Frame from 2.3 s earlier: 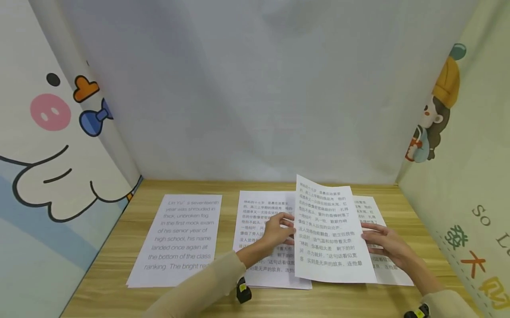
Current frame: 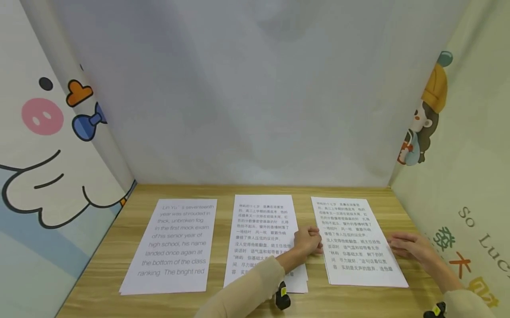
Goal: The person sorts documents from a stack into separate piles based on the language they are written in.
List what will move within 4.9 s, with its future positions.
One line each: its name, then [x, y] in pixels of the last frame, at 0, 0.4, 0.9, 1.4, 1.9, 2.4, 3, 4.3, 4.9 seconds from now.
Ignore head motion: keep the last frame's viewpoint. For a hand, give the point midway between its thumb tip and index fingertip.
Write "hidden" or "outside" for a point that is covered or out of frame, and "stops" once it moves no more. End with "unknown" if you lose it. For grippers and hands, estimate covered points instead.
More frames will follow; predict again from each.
left hand: [313, 230] [305, 231] [277, 221] [239, 221] [216, 227] [222, 233] [228, 235] [233, 235] [234, 236]
right hand: [380, 234] [383, 232] [359, 231] [334, 229] [321, 225] [304, 229] [292, 233] stops

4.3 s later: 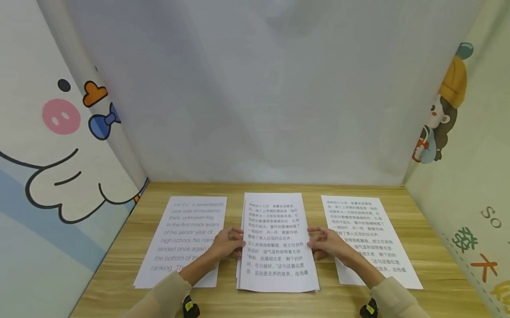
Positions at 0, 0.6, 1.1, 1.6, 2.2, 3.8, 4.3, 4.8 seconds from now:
white sheet with Chinese text: [277, 239] [277, 239] [279, 235] [285, 232] [302, 232] [367, 226] [370, 240] [368, 239]
left hand: [242, 233] [243, 233] [242, 229] [248, 227] [264, 227] [325, 224] [329, 233] [326, 233]
right hand: [301, 232] [302, 234] [304, 230] [311, 230] [327, 231] [386, 228] [389, 237] unknown

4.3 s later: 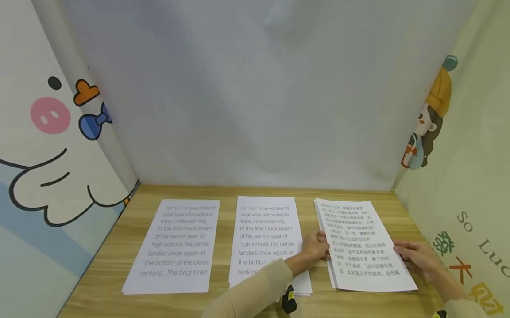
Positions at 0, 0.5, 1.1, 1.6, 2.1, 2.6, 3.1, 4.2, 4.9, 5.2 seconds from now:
white sheet with English text: [268, 240] [268, 240] [268, 240] [268, 240] [268, 240] [268, 240] [270, 238] [274, 245] [264, 242] [253, 238]
left hand: [321, 237] [318, 236] [303, 231] [282, 230] [251, 230] [232, 233] [234, 236] [237, 236] [227, 231] [217, 228]

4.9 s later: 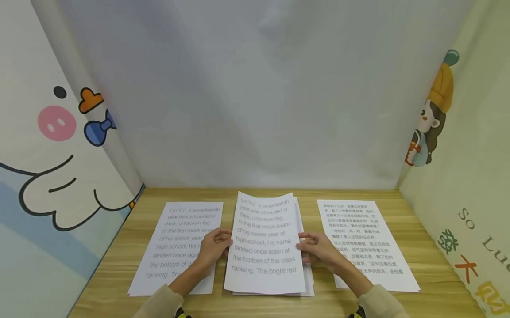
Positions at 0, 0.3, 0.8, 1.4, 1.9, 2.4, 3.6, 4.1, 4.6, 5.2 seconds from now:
white sheet with English text: [265, 242] [256, 238] [237, 235] [216, 237] [198, 238] [187, 237] [182, 244] stops
left hand: [230, 232] [221, 230] [203, 227] [183, 229] [166, 229] [158, 230] [146, 230] [174, 227] [203, 228] [224, 236]
right hand: [292, 236] [284, 233] [268, 233] [248, 233] [232, 236] [221, 235] [228, 239] [252, 235] [282, 233] [304, 233]

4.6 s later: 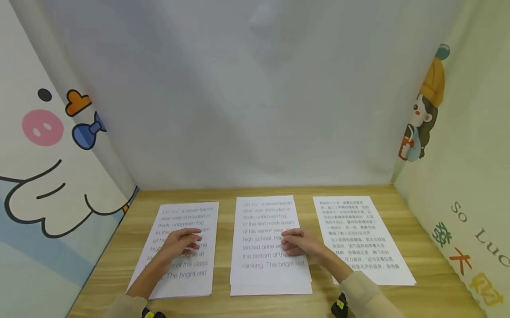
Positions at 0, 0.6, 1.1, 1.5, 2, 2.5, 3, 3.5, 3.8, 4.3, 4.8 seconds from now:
white sheet with English text: [268, 239] [268, 239] [268, 239] [265, 240] [267, 242] [268, 241] [266, 239] [253, 236] [243, 235] [228, 234] [209, 233]
left hand: [199, 229] [220, 237] [230, 239] [231, 239] [235, 237] [235, 239] [231, 240] [218, 236] [209, 233] [194, 236] [175, 236]
right hand: [279, 232] [301, 231] [297, 234] [297, 233] [295, 235] [296, 234] [294, 232] [283, 231] [273, 230] [259, 231] [241, 230]

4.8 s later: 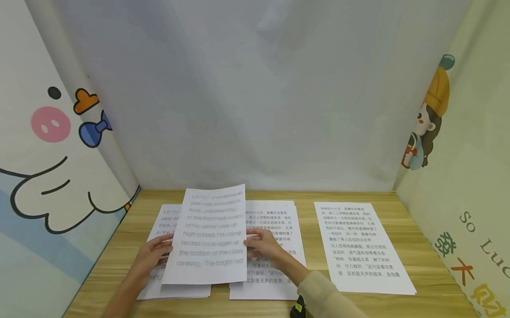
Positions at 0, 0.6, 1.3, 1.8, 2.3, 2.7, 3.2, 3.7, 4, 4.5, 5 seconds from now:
white sheet with English text: [210, 234] [184, 243] [178, 249] stops
white sheet with Chinese text: [269, 246] [269, 246] [269, 246] [269, 246] [269, 246] [269, 246] [269, 246] [269, 246] [264, 250] stops
left hand: [175, 236] [152, 241] [144, 246] [143, 244] [173, 242] [204, 240] [227, 241] [232, 242] stops
right hand: [241, 232] [216, 238] [214, 243] [225, 240] [253, 238] [272, 237] [292, 236] stops

